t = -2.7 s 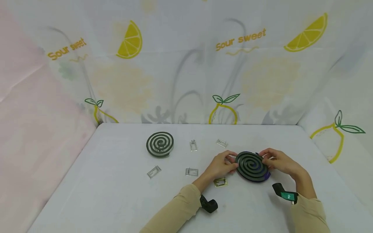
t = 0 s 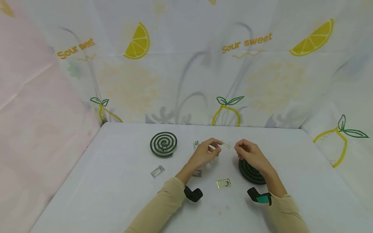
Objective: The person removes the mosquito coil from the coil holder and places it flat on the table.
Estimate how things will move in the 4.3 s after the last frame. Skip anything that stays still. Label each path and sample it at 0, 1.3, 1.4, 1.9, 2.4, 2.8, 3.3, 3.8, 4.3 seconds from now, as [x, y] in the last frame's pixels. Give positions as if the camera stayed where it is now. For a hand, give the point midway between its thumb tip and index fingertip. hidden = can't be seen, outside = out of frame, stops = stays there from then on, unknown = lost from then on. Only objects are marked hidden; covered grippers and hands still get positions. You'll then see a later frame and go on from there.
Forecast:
left hand: [218, 147] [203, 143] [202, 143] [198, 142] [191, 139] [187, 138] [181, 136] [173, 134] [167, 133]
right hand: [232, 149] [212, 149] [211, 149] [206, 148] [201, 149] [197, 149] [194, 149] [191, 149] [188, 149]

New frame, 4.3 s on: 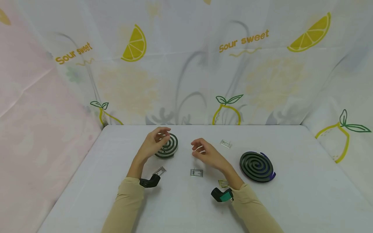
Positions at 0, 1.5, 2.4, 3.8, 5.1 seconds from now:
left hand: [167, 134] [150, 137] [151, 140] [150, 138] [155, 138]
right hand: [189, 150] [175, 148] [172, 143] [172, 143] [178, 139]

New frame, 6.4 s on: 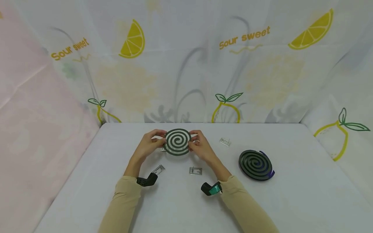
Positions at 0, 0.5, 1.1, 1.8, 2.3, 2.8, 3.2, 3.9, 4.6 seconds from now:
green mosquito coil: [177, 142] [181, 142] [184, 143] [187, 143] [191, 144] [193, 145] [195, 146] [198, 147] [203, 148]
left hand: [163, 136] [165, 136] [168, 137] [172, 138] [175, 139] [177, 140] [179, 141] [182, 142] [186, 144]
right hand: [185, 138] [188, 138] [191, 138] [195, 139] [199, 141] [201, 141] [204, 142] [207, 143] [211, 143]

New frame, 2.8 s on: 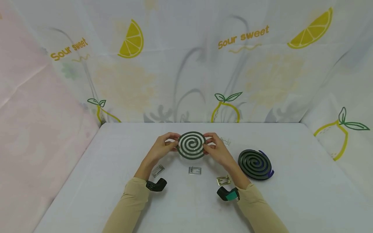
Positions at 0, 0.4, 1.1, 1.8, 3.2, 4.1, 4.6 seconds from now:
green mosquito coil: [192, 145] [194, 146] [197, 147] [202, 147] [213, 148] [222, 148] [226, 148]
left hand: [176, 140] [178, 141] [181, 142] [185, 143] [197, 143] [205, 144] [209, 144]
right hand: [200, 141] [203, 142] [206, 142] [210, 143] [223, 141] [231, 142] [235, 142]

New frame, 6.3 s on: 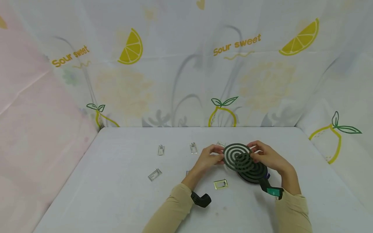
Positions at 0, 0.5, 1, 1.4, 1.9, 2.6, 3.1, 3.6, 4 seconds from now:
green mosquito coil: [238, 157] [241, 159] [243, 160] [246, 162] [249, 163] [251, 166] stops
left hand: [222, 153] [225, 155] [227, 156] [229, 157] [232, 158] [234, 159] stops
right hand: [247, 151] [249, 153] [250, 154] [252, 155] [255, 156] [258, 159] stops

